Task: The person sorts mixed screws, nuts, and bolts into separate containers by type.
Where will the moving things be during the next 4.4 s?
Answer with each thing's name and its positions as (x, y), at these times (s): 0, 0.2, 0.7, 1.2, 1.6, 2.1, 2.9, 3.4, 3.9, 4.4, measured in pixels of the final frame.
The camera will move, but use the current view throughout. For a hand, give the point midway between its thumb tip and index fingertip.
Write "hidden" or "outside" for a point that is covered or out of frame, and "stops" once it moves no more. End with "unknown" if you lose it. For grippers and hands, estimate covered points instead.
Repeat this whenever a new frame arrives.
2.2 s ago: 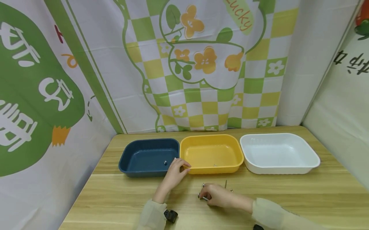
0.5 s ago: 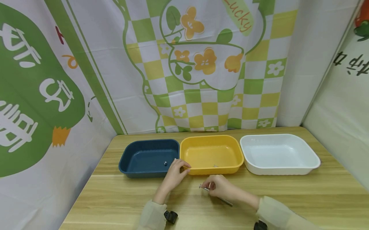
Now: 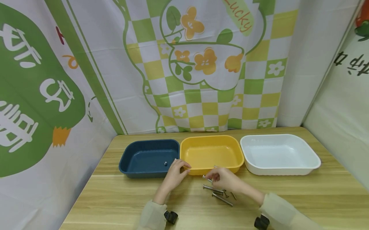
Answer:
long silver bolt: (210, 181) (213, 176) (215, 166) (218, 160) (220, 158) (221, 157) (223, 161) (230, 155) stops
right hand: (212, 180) (214, 175) (216, 165) (219, 159) (220, 157) (222, 155) (223, 154) (224, 159) (225, 164) (224, 173)

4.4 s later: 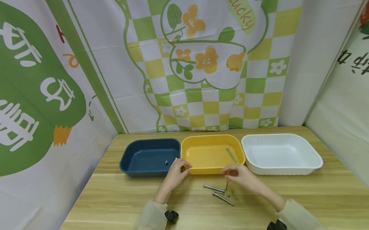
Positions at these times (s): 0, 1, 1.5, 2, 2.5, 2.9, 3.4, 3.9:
right hand: (225, 173) (224, 190) (224, 196) (224, 198) (224, 199) (224, 200) (224, 199) (224, 196)

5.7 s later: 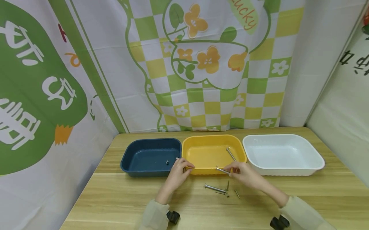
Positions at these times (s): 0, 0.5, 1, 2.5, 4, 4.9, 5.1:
long silver bolt: (225, 172) (225, 167) (224, 162) (222, 159) (230, 159) stops
right hand: (229, 172) (228, 166) (227, 162) (224, 158) (221, 169) (217, 184) (216, 185)

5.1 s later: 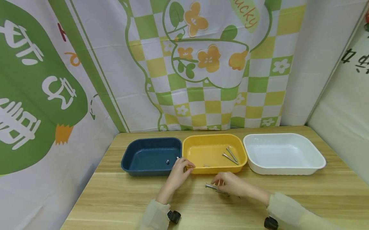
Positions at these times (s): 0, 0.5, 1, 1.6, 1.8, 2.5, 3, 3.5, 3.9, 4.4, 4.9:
long silver bolt: (215, 188) (215, 187) (215, 187) (215, 187) (215, 187) (215, 187) (215, 185) (216, 180) (217, 174) (218, 165) (219, 160)
right hand: (217, 184) (216, 185) (215, 185) (214, 185) (214, 185) (214, 185) (213, 183) (214, 179) (216, 173) (218, 164) (219, 160)

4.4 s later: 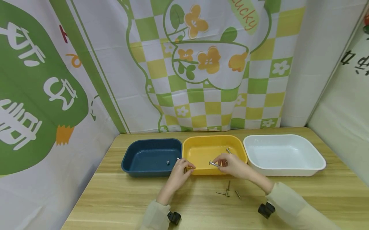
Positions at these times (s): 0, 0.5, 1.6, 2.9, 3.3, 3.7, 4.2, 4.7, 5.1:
long silver bolt: (218, 166) (219, 161) (220, 157) (212, 167) stops
left hand: (197, 168) (197, 168) (197, 168) (197, 168) (197, 168) (199, 169) (208, 173) (218, 183) (222, 187)
right hand: (218, 165) (219, 161) (220, 155) (225, 154) (232, 154) (241, 155) (258, 159) (281, 162) (293, 164)

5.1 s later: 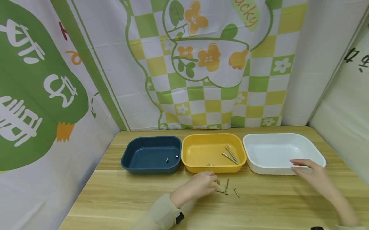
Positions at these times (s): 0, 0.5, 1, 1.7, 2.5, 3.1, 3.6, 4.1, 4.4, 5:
thin dark screw: (220, 191) (220, 191) (220, 191) (219, 192) (220, 192) (223, 187) (232, 180) (241, 173) (247, 168) (256, 163)
left hand: (220, 185) (219, 187) (219, 191) (220, 190) (220, 190) (223, 186) (231, 179) (242, 172) (246, 169) (254, 164)
right hand: (292, 163) (299, 167) stops

